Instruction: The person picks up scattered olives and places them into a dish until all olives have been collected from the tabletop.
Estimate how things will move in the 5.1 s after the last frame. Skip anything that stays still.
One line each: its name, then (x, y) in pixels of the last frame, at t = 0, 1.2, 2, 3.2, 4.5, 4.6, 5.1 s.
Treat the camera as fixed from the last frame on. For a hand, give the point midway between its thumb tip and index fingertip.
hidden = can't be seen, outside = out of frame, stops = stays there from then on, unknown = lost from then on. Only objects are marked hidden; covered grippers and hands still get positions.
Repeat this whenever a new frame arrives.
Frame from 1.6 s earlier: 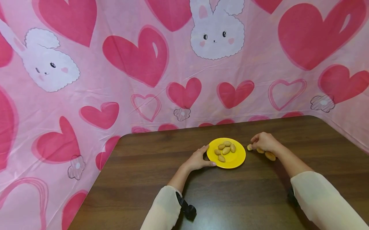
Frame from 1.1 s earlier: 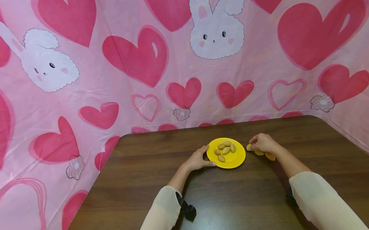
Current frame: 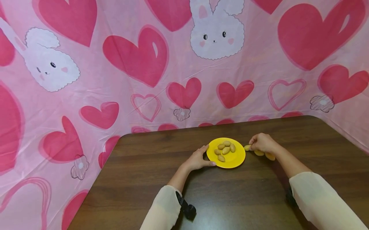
yellow-green olive: (247, 148) (249, 144) (244, 143) (235, 148) (229, 154) stops
right hand: (251, 149) (252, 146) (248, 145) (237, 149) (232, 156) stops

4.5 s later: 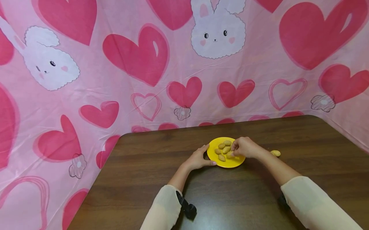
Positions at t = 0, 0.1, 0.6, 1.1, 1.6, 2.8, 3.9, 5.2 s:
right hand: (233, 155) (233, 155) (232, 157) (233, 158) (234, 158) (235, 152) (249, 149) (273, 149)

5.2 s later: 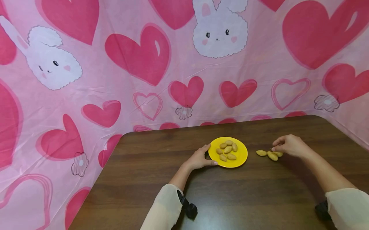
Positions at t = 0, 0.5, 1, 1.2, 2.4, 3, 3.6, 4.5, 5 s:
yellow-green olive: (278, 154) (278, 154) (278, 153) (278, 153) (277, 149) (275, 143) (266, 143) (250, 149) (243, 152)
right hand: (275, 149) (280, 152) (283, 155) (283, 155) (282, 151) (280, 145) (270, 144) (253, 151) (245, 153)

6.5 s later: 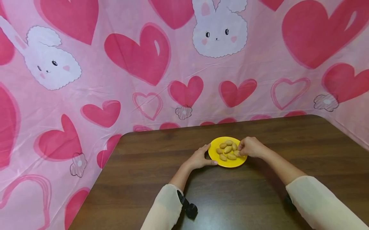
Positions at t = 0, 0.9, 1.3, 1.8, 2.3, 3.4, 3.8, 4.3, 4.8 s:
yellow-green olive: (273, 156) (273, 156) (273, 156) (273, 156) (273, 156) (271, 155) (270, 154) (266, 151) (264, 147)
right hand: (240, 155) (248, 151) (257, 150) (267, 151) (273, 154) (273, 158) (272, 157) (268, 154) (266, 148)

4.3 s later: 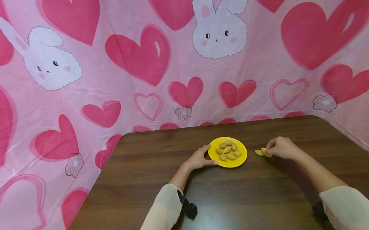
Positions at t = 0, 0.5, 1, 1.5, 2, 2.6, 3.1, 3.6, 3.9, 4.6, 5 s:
yellow-green olive: (266, 151) (263, 147) (258, 144) (250, 144) (244, 145) (240, 147) stops
right hand: (268, 154) (265, 148) (259, 145) (252, 145) (245, 146) (241, 147) (241, 149) (241, 150) (241, 150) (249, 148) (254, 148)

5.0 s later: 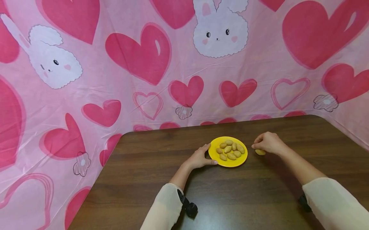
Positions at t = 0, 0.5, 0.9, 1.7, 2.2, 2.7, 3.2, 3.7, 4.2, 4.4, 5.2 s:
yellow-green olive: (260, 152) (260, 152) (260, 152) (259, 150) (254, 146) (250, 144) (246, 142) (240, 142) (230, 142) (229, 142) (223, 146)
right hand: (255, 147) (261, 150) (262, 153) (262, 153) (257, 148) (253, 145) (248, 143) (242, 143) (234, 144) (232, 144) (225, 147)

